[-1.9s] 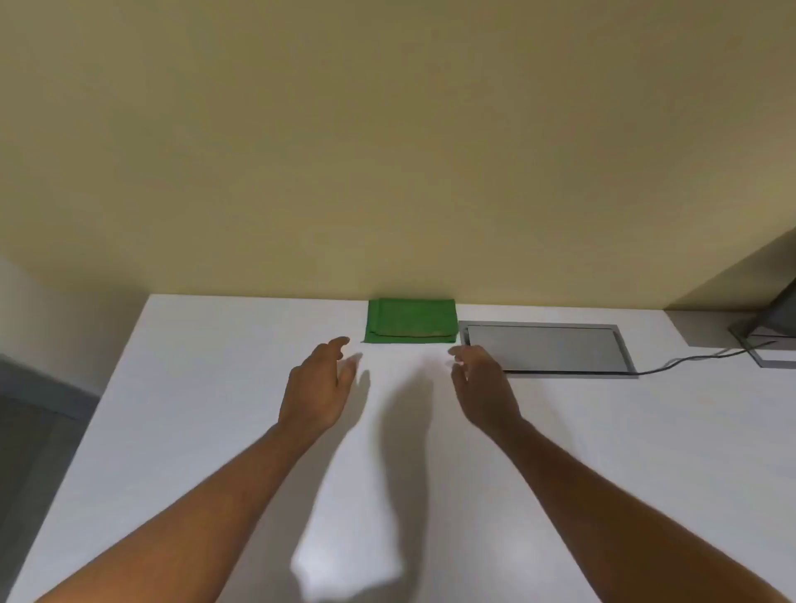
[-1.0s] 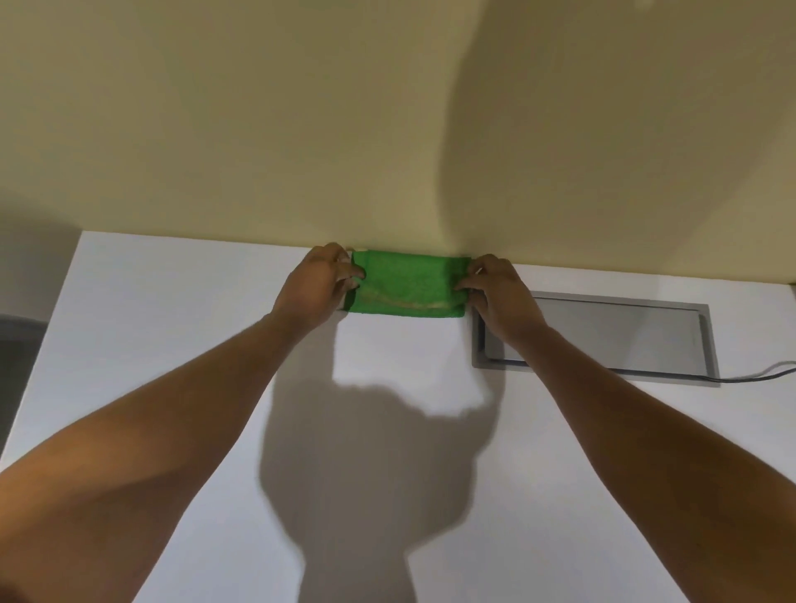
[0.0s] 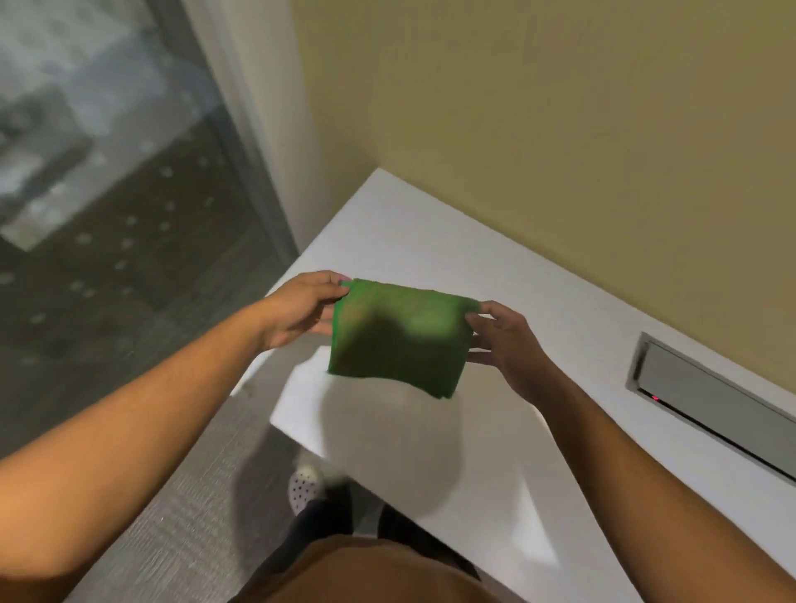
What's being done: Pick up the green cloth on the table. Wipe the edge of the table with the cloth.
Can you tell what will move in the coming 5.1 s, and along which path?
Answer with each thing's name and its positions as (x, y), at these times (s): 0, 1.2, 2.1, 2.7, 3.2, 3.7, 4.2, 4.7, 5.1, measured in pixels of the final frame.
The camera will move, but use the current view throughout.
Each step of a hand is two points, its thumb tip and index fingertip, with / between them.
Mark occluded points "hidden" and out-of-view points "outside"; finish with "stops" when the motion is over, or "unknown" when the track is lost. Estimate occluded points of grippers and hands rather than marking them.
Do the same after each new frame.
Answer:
green cloth: (402, 336) (265, 371) (269, 378) (239, 362) (229, 371) (276, 354) (244, 385) (242, 386) (249, 342)
left hand: (345, 291)/(355, 291) (250, 469)/(238, 452) (291, 452)/(291, 448) (329, 443)/(303, 455) (333, 434)/(298, 442) (352, 430)/(312, 423) (356, 430)/(309, 428) stops
right hand: (469, 316)/(461, 321) (301, 411)/(298, 398) (267, 408)/(236, 399) (217, 384)/(198, 357) (200, 394)/(207, 381) (301, 376)/(268, 377) (264, 423)/(255, 406) (262, 425)/(258, 404) (224, 351)/(233, 347)

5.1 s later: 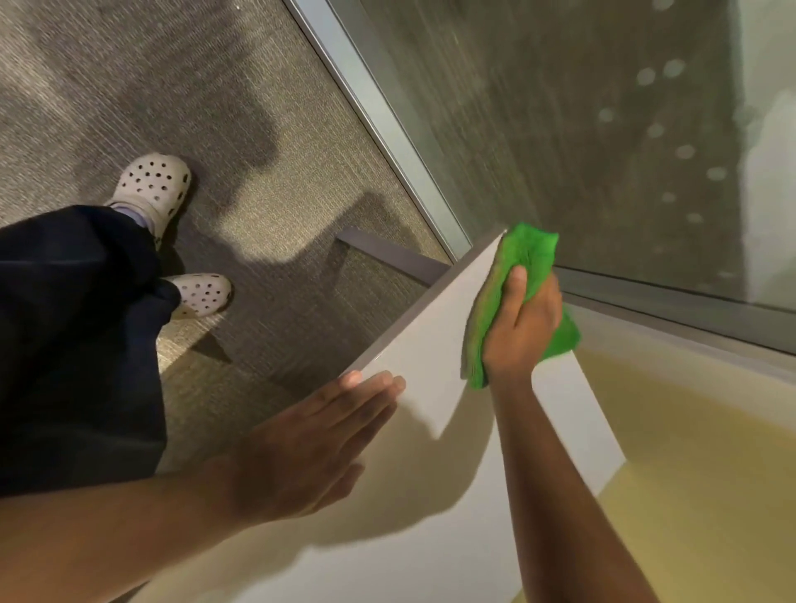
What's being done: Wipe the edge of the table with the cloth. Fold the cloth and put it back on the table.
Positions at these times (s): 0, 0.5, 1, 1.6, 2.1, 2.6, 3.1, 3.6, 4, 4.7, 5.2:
green cloth: (520, 302) (480, 300) (467, 300) (487, 276) (465, 344) (488, 271) (502, 284) (422, 380) (414, 387) (627, 493) (487, 415)
left hand: (359, 443)/(383, 376) (363, 447)/(390, 379) (366, 446)/(341, 346) (367, 447)/(366, 367) (355, 459)/(384, 412) (356, 453)/(382, 411) (356, 462)/(385, 412) (307, 430)/(322, 395) (443, 334)/(424, 287) (624, 417)/(632, 399) (451, 345)/(470, 356)
right hand: (529, 274)/(517, 273) (422, 325)/(444, 267) (426, 297)/(484, 259) (484, 238)/(501, 218) (425, 347)/(462, 304) (492, 231)/(496, 228) (503, 245)/(516, 223) (381, 367)/(408, 322) (455, 431)/(475, 415) (602, 578)/(615, 571) (433, 508)/(447, 488)

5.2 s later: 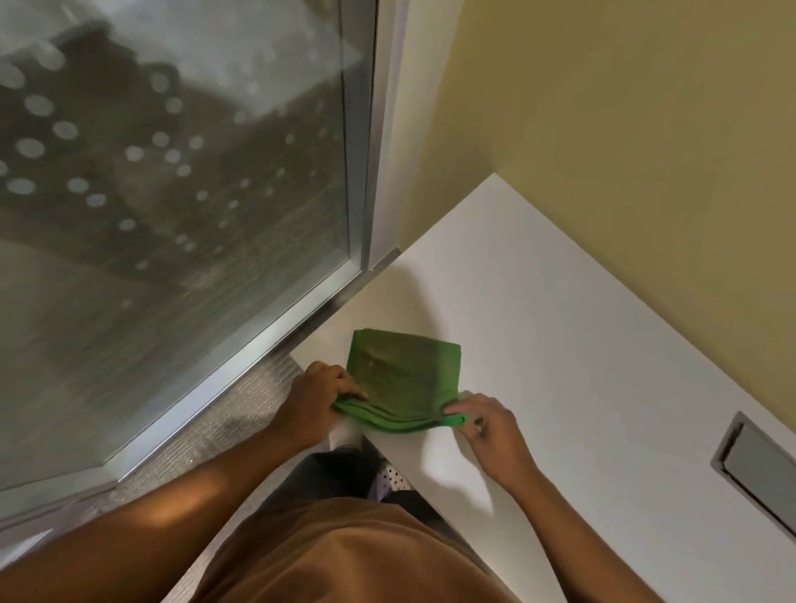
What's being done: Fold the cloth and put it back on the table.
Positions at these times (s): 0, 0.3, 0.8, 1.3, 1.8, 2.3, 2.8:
green cloth: (403, 380) (407, 353) (404, 362) (520, 398) (654, 408) (714, 384) (725, 385)
left hand: (355, 412)/(365, 394) (368, 345)/(358, 329) (381, 356)/(360, 356) (487, 399)/(476, 378) (634, 410)/(616, 380) (670, 372)/(682, 339) (715, 413)/(705, 379)
right hand: (459, 420)/(444, 413) (458, 359)/(464, 359) (438, 372)/(447, 365) (558, 439)/(562, 409) (691, 444)/(682, 433) (753, 437)/(755, 409) (725, 420)/(736, 397)

